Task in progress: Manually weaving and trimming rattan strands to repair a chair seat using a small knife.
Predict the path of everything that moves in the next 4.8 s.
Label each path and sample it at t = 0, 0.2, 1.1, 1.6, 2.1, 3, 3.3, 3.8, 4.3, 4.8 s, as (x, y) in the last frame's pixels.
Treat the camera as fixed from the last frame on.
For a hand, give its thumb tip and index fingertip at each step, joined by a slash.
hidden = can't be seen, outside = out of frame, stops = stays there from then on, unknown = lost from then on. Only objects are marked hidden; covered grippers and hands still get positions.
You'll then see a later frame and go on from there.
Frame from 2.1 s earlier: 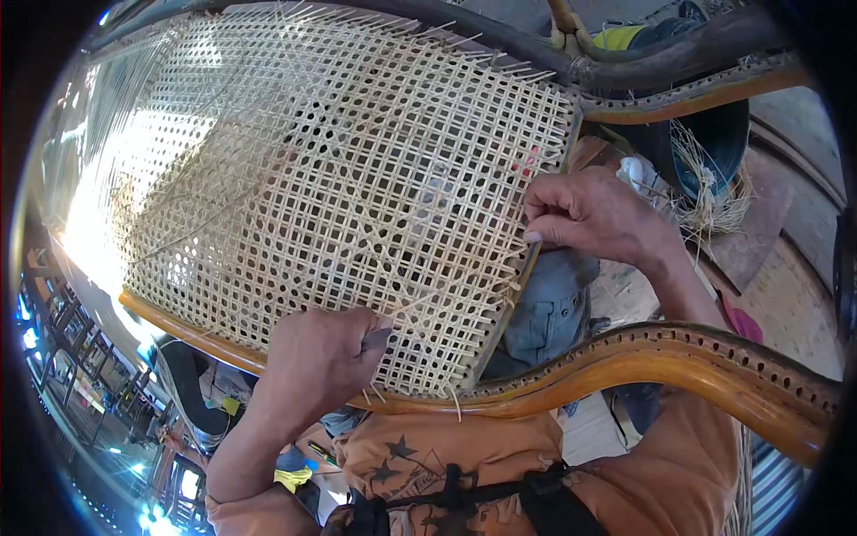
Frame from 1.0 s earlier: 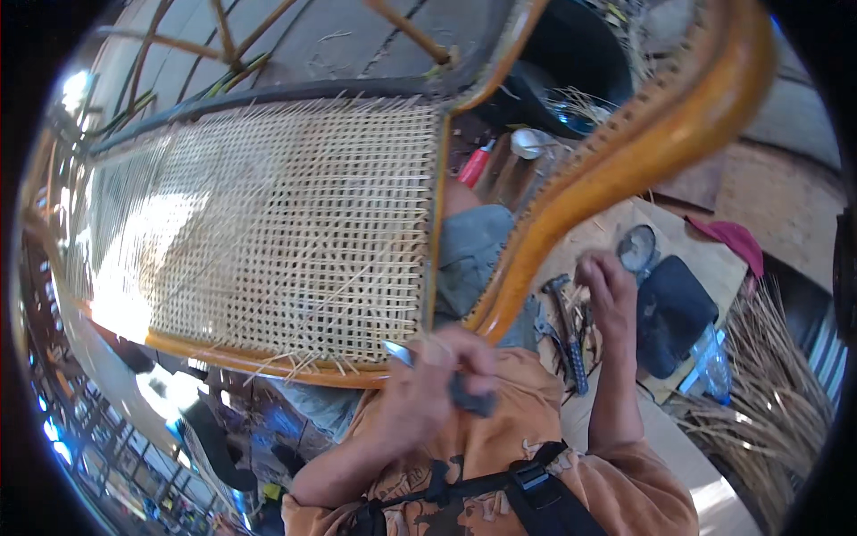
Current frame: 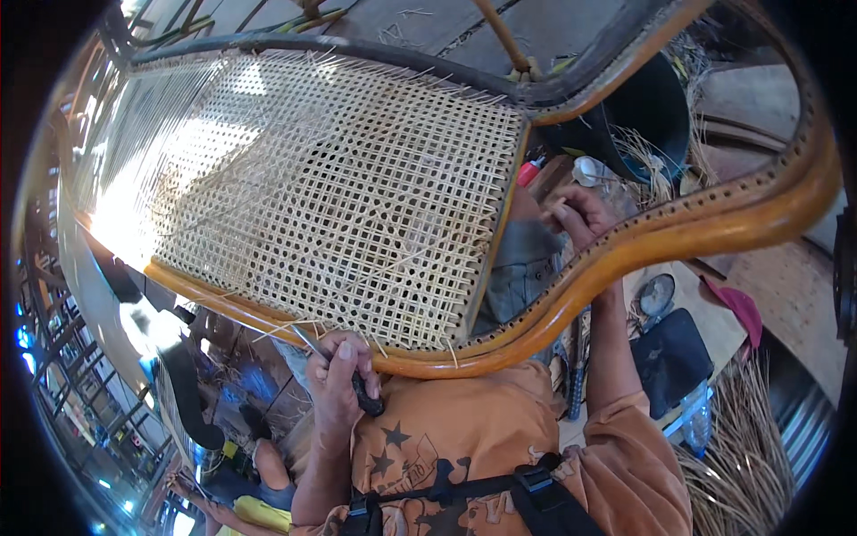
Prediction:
small knife with dark wrapped handle: (337, 367) (339, 366) (380, 286) (386, 280) (387, 283) (296, 319) (355, 225) (323, 227) (355, 209) (344, 220)
thin rattan strand: hidden hidden (438, 250) (455, 238) (451, 243) (335, 293) (413, 227) (436, 234) hidden hidden
left hand: (344, 343)/(360, 349) (348, 345)/(362, 350) (375, 291)/(366, 281) (395, 282)/(376, 283) (395, 281)/(372, 298) (304, 331)/(289, 324) (358, 235)/(343, 234) (391, 239)/(388, 230) (411, 243)/(415, 230) (403, 243)/(404, 237)
right hand: (562, 202)/(558, 193) (517, 197)/(515, 193) (510, 211)/(500, 207) (507, 219)/(504, 209) (504, 227)/(501, 214) (354, 281)/(364, 278) (451, 220)/(453, 217) (463, 234)/(469, 234) stops

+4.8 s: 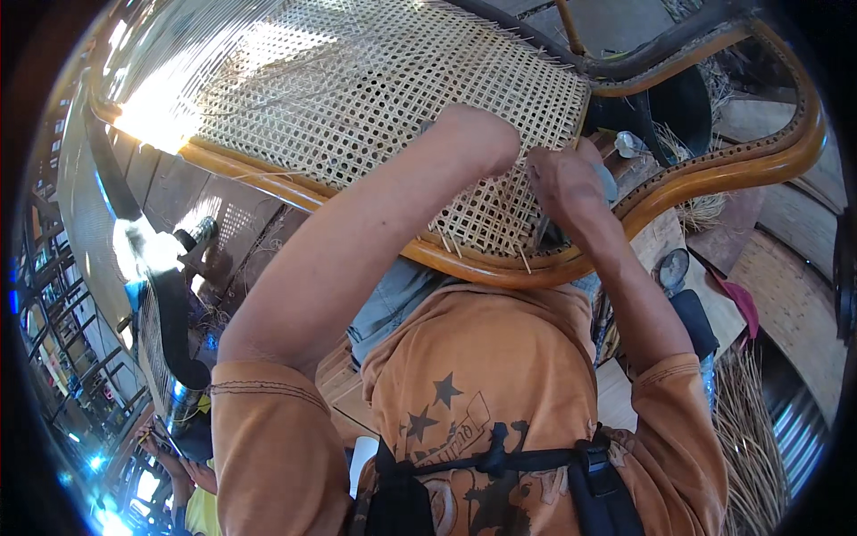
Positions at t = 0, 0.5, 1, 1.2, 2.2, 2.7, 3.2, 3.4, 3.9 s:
small knife with dark wrapped handle: (428, 127) (425, 132) (410, 116) (326, 163) (332, 196) (351, 181) (374, 134) (397, 115) (414, 127)
thin rattan strand: hidden hidden hidden (477, 163) (425, 181) (403, 169) (501, 168) (504, 173) hidden
left hand: (486, 156)/(481, 155) (490, 161)/(491, 157) (484, 151)/(473, 141) (434, 158)/(402, 152) (334, 194)/(304, 216) (356, 179)/(320, 201) (450, 153)/(442, 153) (464, 142)/(458, 140) (474, 161)/(470, 162)
right hand: (534, 170)/(534, 170) (531, 171)/(530, 166) (535, 162)/(529, 156) (540, 158)/(524, 148) (516, 145)/(520, 140) (440, 170)/(441, 162) (523, 172)/(526, 173) (520, 170)/(524, 170) (518, 173)/(516, 167)

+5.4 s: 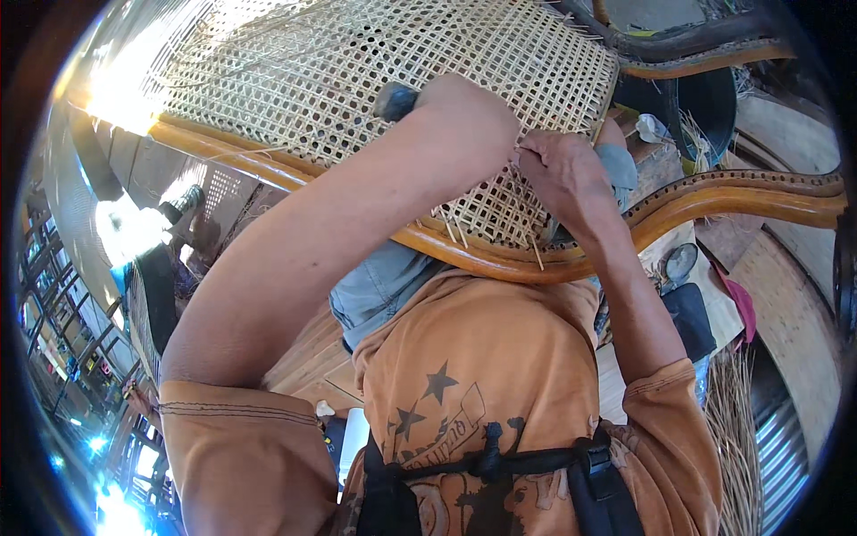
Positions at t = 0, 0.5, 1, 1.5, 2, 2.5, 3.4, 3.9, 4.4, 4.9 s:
small knife with dark wrapped handle: (399, 102) (400, 73) (390, 112) (447, 125) (454, 140) (361, 198) (344, 126) (359, 123) (354, 129) (325, 127)
thin rattan strand: hidden hidden (471, 114) (497, 144) (504, 144) (444, 167) (488, 151) (486, 155) (482, 154) (461, 146)
left hand: (472, 143)/(467, 143) (472, 135)/(472, 124) (397, 113)/(350, 113) (452, 144)/(417, 137) (447, 154)/(426, 153) (357, 201)/(341, 200) (439, 133)/(429, 133) (444, 150)/(435, 143) (444, 150)/(431, 146) (392, 142)/(350, 135)
right hand: (523, 155)/(527, 155) (510, 147)/(516, 141) (549, 124)/(550, 110) (529, 149)/(534, 141) (543, 153)/(538, 147) (516, 145)/(519, 138) (514, 158)/(516, 159) (510, 160)/(508, 159) (498, 158)/(505, 155) (494, 116)/(489, 111)

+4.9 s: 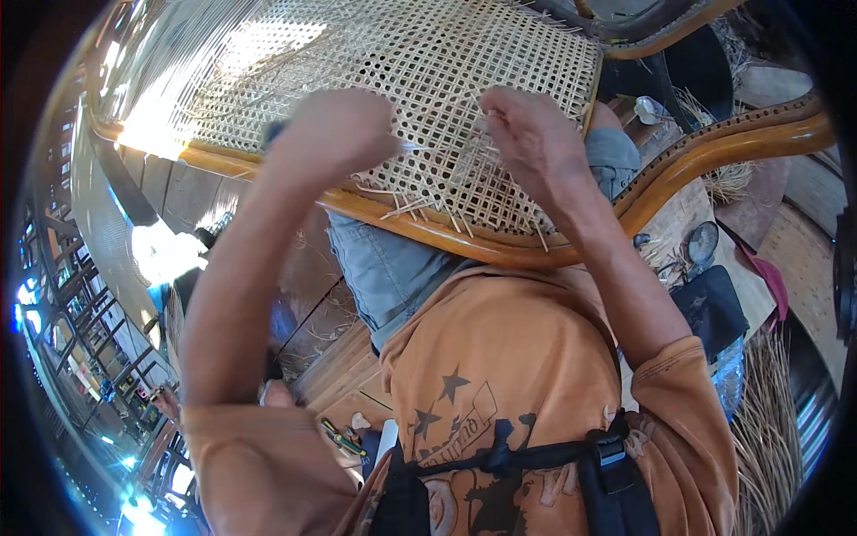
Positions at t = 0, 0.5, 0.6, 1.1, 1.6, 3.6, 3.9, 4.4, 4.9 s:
small knife with dark wrapped handle: (341, 139) (364, 116) (379, 120) (347, 113) (384, 124) (347, 132) (360, 136) (344, 140) (349, 160)
thin rattan strand: (462, 145) (460, 145) (459, 145) (457, 145) (452, 137) hidden hidden (455, 157) (385, 156)
left hand: (401, 147)/(364, 145) (437, 144)/(432, 145) (442, 151)/(436, 151) (437, 149)/(422, 139) (396, 134)/(349, 163) (419, 155)/(414, 155) (430, 160)/(424, 160) (431, 156)/(416, 150) (336, 162)/(312, 169)
right hand: (487, 114)/(484, 111) (492, 158)/(495, 161) (489, 159)/(493, 162) (487, 156)/(478, 147) (507, 132)/(511, 125) (476, 165)/(481, 165) (474, 164)/(480, 163) (464, 160)/(465, 156) (420, 141)/(430, 146)

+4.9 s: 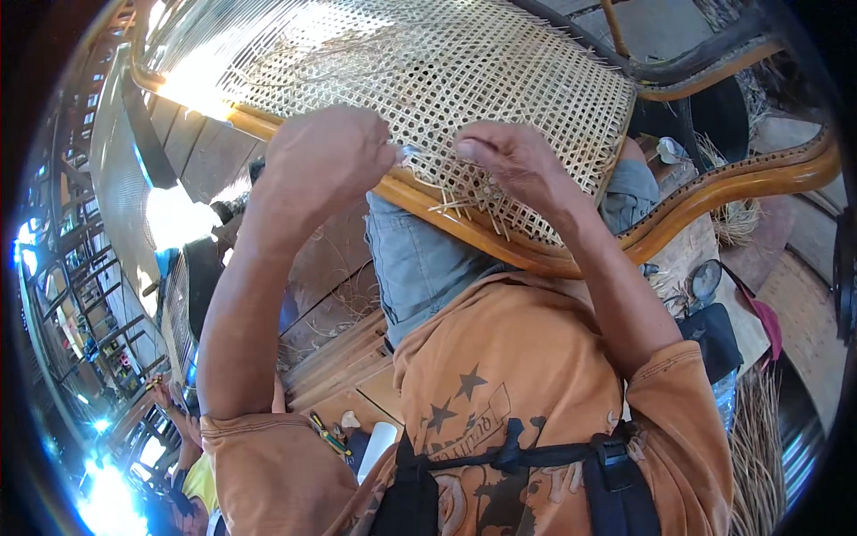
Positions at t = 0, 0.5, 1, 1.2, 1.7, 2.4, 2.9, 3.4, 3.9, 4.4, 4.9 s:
small knife with dark wrapped handle: (400, 151) (396, 133) (381, 140) (353, 143) (329, 152) (387, 120) (369, 137) (358, 139) (342, 191) (422, 153) (405, 169)
thin rattan strand: (434, 154) (449, 164) (462, 173) (467, 177) (421, 147) hidden hidden (467, 174) (430, 178) (483, 152) (465, 170)
left hand: (390, 151)/(362, 154) (457, 164)/(451, 164) (457, 166)/(448, 162) (437, 163)/(423, 157) (389, 148)/(360, 151) (442, 166)/(440, 166) (442, 170)/(429, 165) (445, 168)/(425, 161) (402, 171)/(366, 183) (432, 166)/(398, 166) (399, 181)/(392, 181)
right hand: (467, 146)/(475, 152) (499, 176)/(507, 179) (495, 169)/(500, 174) (499, 173)/(493, 169) (448, 149)/(452, 156) (489, 186)/(495, 187) (482, 181)/(483, 182) (479, 175)/(482, 168) (476, 175)/(475, 172) (517, 140)/(520, 139) (515, 154)/(514, 151)

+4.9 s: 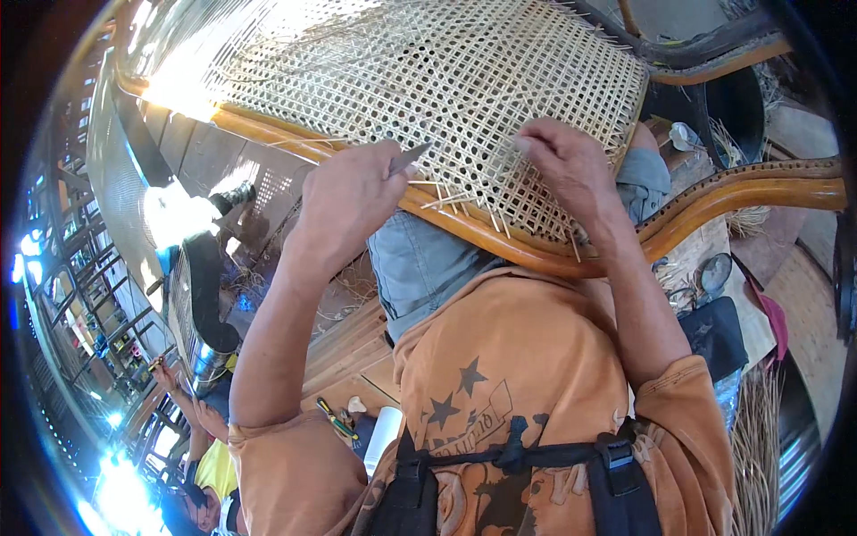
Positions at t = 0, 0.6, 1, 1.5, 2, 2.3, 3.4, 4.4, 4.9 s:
small knife with dark wrapped handle: (402, 159) (313, 149) (358, 121) (334, 143) (368, 152) (364, 162) (377, 184) (377, 174) (417, 169)
thin rattan strand: (469, 158) (445, 165) (450, 168) (455, 171) (411, 157) (400, 184) (438, 155) (427, 149) (428, 184)
left hand: (396, 173)/(388, 172) (405, 152)/(393, 152) (432, 161)/(423, 162) (431, 163)/(405, 158) (361, 153)/(325, 178) (350, 161)/(334, 168) (370, 191)/(350, 195) (374, 186)/(362, 192) (411, 185)/(403, 178)
right hand: (523, 142)/(522, 138) (463, 163)/(470, 163) (481, 170)/(482, 171) (468, 170)/(472, 161) (445, 154)/(448, 157) (424, 175)/(427, 172) (462, 152)/(469, 155) (449, 155)/(446, 155) (451, 172)/(448, 165)

